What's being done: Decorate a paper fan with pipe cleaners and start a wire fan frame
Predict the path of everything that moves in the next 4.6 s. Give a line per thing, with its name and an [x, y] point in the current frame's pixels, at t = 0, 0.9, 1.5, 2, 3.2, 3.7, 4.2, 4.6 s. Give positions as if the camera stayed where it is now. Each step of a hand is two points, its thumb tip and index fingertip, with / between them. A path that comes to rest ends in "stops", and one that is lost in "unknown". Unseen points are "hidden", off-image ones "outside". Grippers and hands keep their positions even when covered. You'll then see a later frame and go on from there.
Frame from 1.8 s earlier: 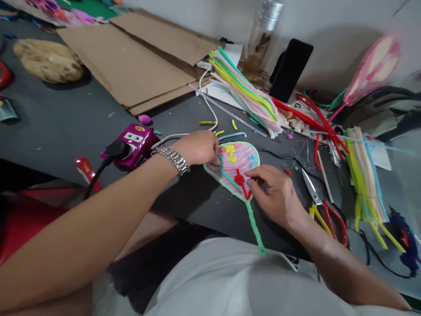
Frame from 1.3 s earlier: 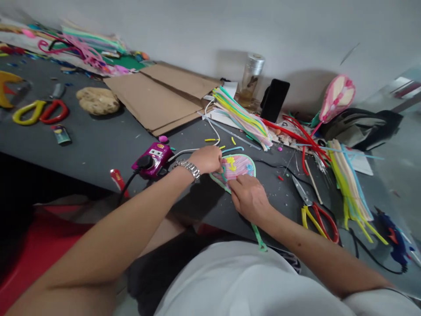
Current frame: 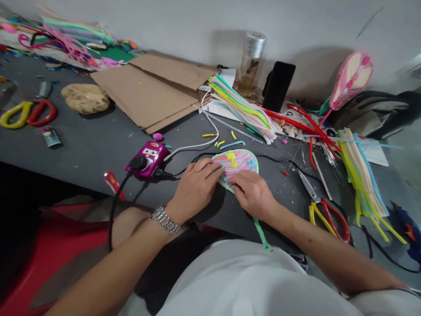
left hand: [215, 178]/[224, 171] [212, 181]/[225, 174] [215, 185]/[227, 175] [214, 189]/[227, 178] [219, 189]/[229, 178] [218, 188]/[229, 178] [218, 187]/[229, 176] [210, 189]/[226, 172]
right hand: [235, 185]/[227, 185] [237, 187]/[234, 191] [240, 188]/[235, 189] [243, 190]/[234, 185] [241, 188]/[238, 189] [238, 188]/[236, 190] [239, 187]/[237, 189] [242, 188]/[236, 185]

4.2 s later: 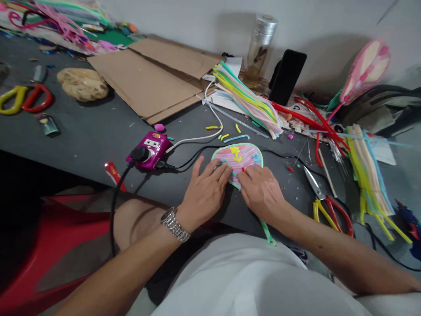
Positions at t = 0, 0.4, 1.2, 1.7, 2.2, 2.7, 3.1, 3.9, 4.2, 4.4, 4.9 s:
left hand: [222, 181]/[233, 170] [213, 182]/[230, 167] [214, 177]/[227, 168] [217, 174]/[228, 172] [217, 173]/[229, 171] [217, 169]/[226, 169] [217, 170]/[227, 170] [222, 173]/[225, 175] [221, 173]/[225, 175] [219, 172]/[226, 174] [222, 169]/[227, 172]
right hand: [243, 182]/[240, 184] [246, 183]/[240, 180] [246, 183]/[244, 188] [240, 187]/[230, 188] [232, 173]/[230, 179] [232, 175]/[230, 178] [230, 175]/[229, 177] [242, 168]/[238, 171] [235, 176]/[235, 181] [236, 180]/[233, 179] [237, 186]/[231, 180]

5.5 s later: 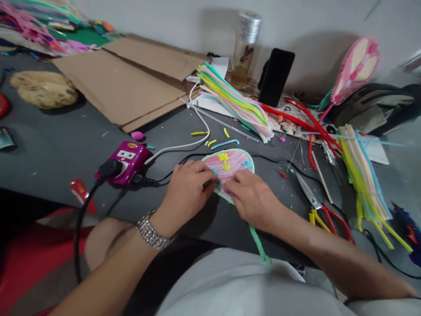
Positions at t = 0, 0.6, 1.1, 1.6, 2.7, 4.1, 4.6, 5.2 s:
right hand: [231, 192]/[225, 194] [228, 190]/[224, 191] [228, 191]/[224, 192] [231, 186]/[226, 189] [226, 190]/[223, 189] [220, 182]/[223, 185] [224, 180]/[223, 182] [227, 181]/[222, 183]

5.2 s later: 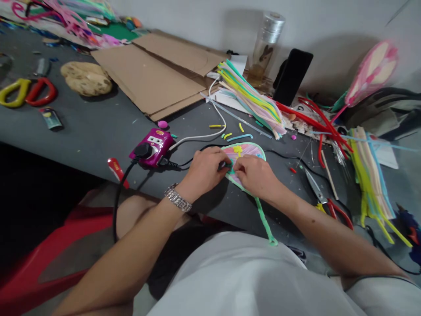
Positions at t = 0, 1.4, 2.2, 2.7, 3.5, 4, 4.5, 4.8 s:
scissors with red and yellow handles: [325, 202] [325, 202] [325, 202] [322, 209] [282, 223] [264, 218] [260, 214] [257, 210]
right hand: [241, 171]/[236, 173] [245, 179]/[237, 176] [258, 183]/[251, 180] [332, 226]/[331, 217] [317, 250]/[274, 239] [264, 218]/[259, 233] [260, 213]/[255, 230] [257, 211]/[253, 228]

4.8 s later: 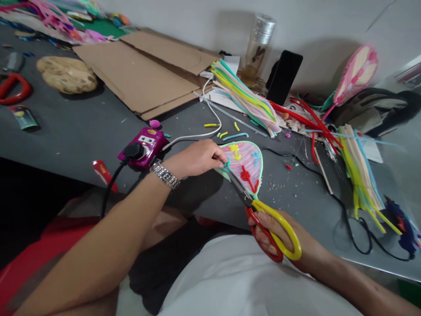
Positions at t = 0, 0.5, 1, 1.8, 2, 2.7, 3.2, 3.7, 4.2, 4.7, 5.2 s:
short teal pipe cleaner piece: hidden hidden hidden [217, 179] [223, 197] [224, 202] stops
scissors with red and yellow handles: [257, 208] [255, 210] [254, 212] [321, 205] [319, 203] [323, 198] stops
left hand: [222, 165]/[226, 167] [220, 165]/[226, 167] [219, 165]/[226, 167] [216, 178]/[216, 177] [221, 194]/[221, 196] [220, 162]/[222, 161] [222, 163]/[228, 162] [225, 165]/[227, 164] [226, 164]/[228, 169] [224, 175]/[232, 169] [221, 175]/[231, 168]
right hand: [257, 209]/[253, 227] [250, 215]/[255, 226] [243, 224]/[260, 234] [318, 215]/[326, 217] [315, 212]/[324, 212] [237, 172]/[236, 175] [230, 169]/[232, 176] [232, 172]/[233, 179] [241, 183]/[231, 177] stops

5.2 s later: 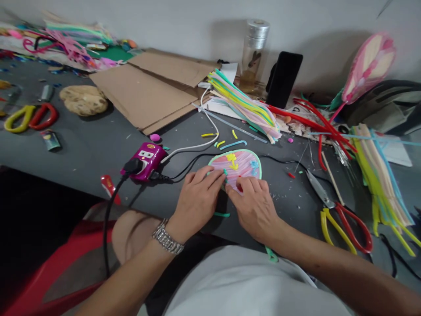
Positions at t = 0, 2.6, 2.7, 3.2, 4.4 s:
teal pipe cleaner decoration: [225, 174] hidden hidden [225, 179] [220, 182]
blue hot glue gun: hidden hidden outside [290, 182] [262, 188]
left hand: [217, 187]/[228, 178] [226, 180]/[224, 181] [227, 180]/[225, 183] [220, 174]/[222, 174] [215, 180]/[214, 181]

